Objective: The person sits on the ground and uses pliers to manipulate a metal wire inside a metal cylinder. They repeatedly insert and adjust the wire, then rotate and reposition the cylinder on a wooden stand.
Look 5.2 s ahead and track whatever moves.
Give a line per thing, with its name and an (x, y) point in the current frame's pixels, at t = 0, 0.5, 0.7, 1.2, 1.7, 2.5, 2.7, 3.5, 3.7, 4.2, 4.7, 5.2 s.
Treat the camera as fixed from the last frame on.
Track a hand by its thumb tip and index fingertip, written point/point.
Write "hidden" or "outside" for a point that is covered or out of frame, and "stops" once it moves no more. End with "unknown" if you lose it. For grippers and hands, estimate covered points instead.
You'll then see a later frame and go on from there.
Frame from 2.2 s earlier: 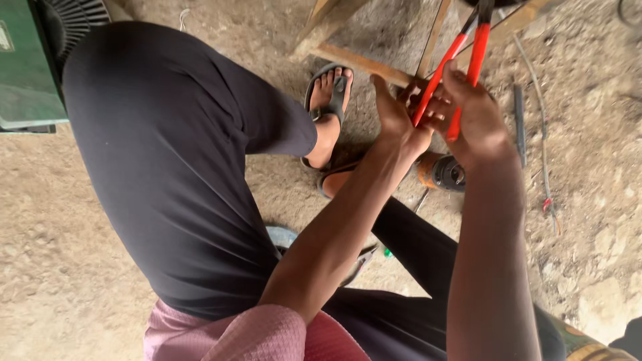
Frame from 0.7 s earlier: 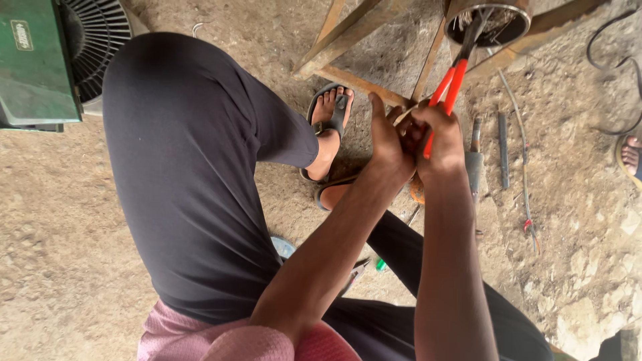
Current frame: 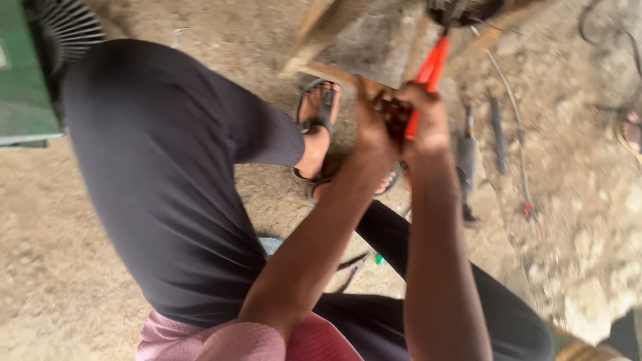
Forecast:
red-handled pliers: (437, 56) (446, 40) (433, 46) (437, 55) (446, 45) (437, 59) (431, 56) (426, 62) (421, 66) (415, 66) (420, 79) (419, 94)
left hand: (355, 76)/(395, 92) (352, 65)/(388, 76) (349, 65)/(386, 76) (344, 68)/(376, 75) (353, 63)/(397, 75) (354, 66)/(381, 75) (355, 67)/(383, 82) (350, 73)/(366, 91) (352, 74)/(369, 91) (325, 113)/(337, 117) (341, 111)/(359, 113) (382, 82)/(382, 80)
right hand: (404, 91)/(403, 96) (411, 76)/(404, 75) (399, 79)/(397, 83) (412, 85)/(398, 77) (416, 76)/(420, 88) (419, 74)/(405, 69) (410, 80)/(400, 71) (414, 65)/(403, 71) (407, 64)/(398, 75) (390, 72)/(385, 79) (416, 66)/(399, 76) (412, 93)/(389, 100)

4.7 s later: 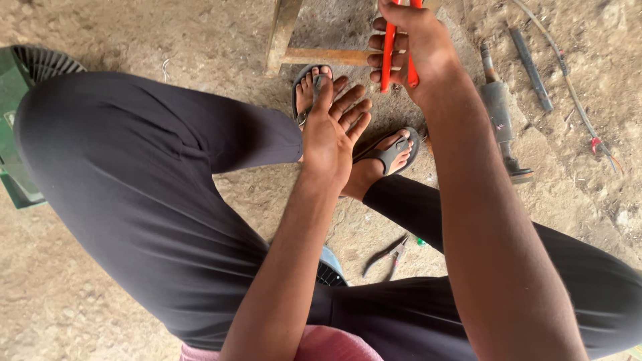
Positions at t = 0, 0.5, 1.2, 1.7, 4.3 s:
red-handled pliers: (399, 20) (401, 37) (387, 117) (366, 124) (378, 122)
left hand: (323, 85)/(346, 83) (355, 37)/(357, 36) outside outside outside
right hand: (387, 4)/(377, 26) (390, 36)/(372, 56) (370, 139)/(367, 142) (350, 142)/(352, 143) (371, 115)/(353, 130)

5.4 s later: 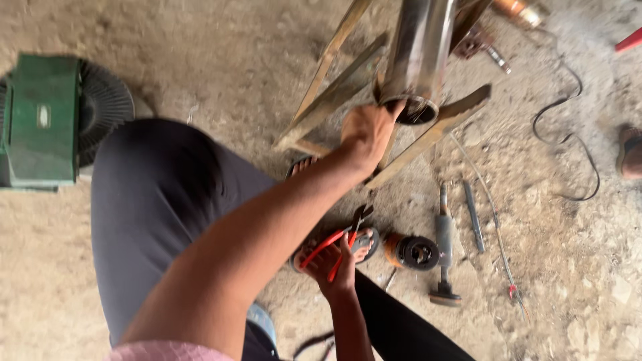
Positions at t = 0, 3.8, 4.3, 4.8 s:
left hand: (361, 122)/(398, 95) (430, 128)/(417, 129) (427, 134)/(413, 130) (423, 140)/(401, 110)

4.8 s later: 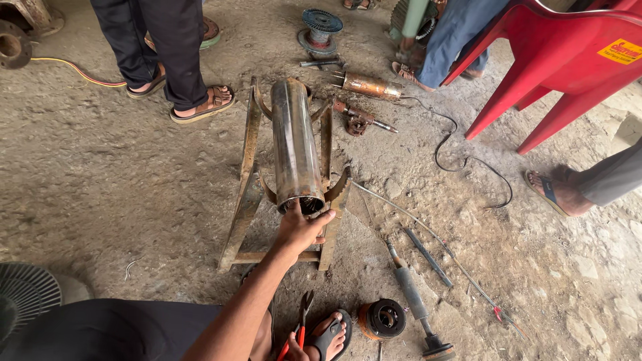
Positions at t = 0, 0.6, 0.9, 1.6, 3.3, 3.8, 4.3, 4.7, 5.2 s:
red-handled pliers: hidden hidden hidden hidden (268, 343) (243, 349) (234, 346) (234, 346) hidden
shiny metal cylinder: (296, 146) (297, 145) (298, 145) (299, 143) (299, 157) (299, 157) (299, 157) (299, 157) (297, 132)
rusty cradle stand: (287, 186) (287, 186) (287, 186) (287, 186) (287, 186) (287, 186) (287, 199) (315, 183) (296, 176)
left hand: (333, 215)/(310, 197) (329, 213)/(304, 199) (327, 212)/(314, 201) (336, 205)/(328, 212) (221, 171)/(213, 171) (242, 185)/(235, 175) (249, 198)/(242, 188) (270, 146)/(248, 124) (284, 129)/(267, 115)

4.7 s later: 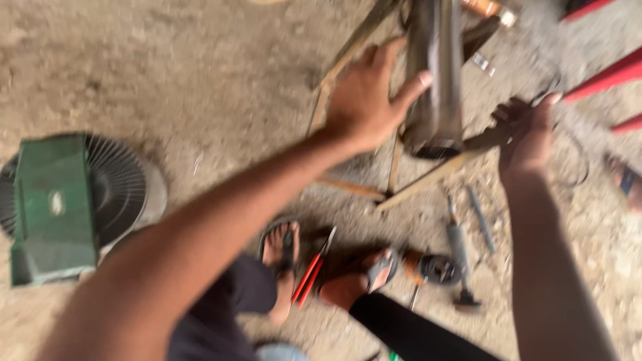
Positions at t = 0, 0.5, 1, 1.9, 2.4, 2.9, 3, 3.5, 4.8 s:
shiny metal cylinder: (434, 72) (442, 62) (434, 74) (424, 76) (421, 81) (444, 67) (444, 65) (450, 67) (462, 64)
rusty cradle stand: (406, 120) (387, 107) (388, 121) (404, 116) (391, 119) (409, 107) (412, 104) (402, 107) (415, 106)
left hand: (426, 80)/(397, 39) (453, 60)/(429, 32) (434, 72)/(429, 50) outside outside (455, 60)/(444, 15) (449, 78)/(443, 31) (460, 57)/(455, 25) (445, 21)/outside
right hand: (557, 98)/(512, 100) outside (475, 6)/(460, 26) (541, 23)/(515, 48) (497, 96)/(497, 92) (485, 90)/(477, 92) (488, 89)/(480, 88) (490, 92)/(484, 87) (504, 100)/(504, 94)

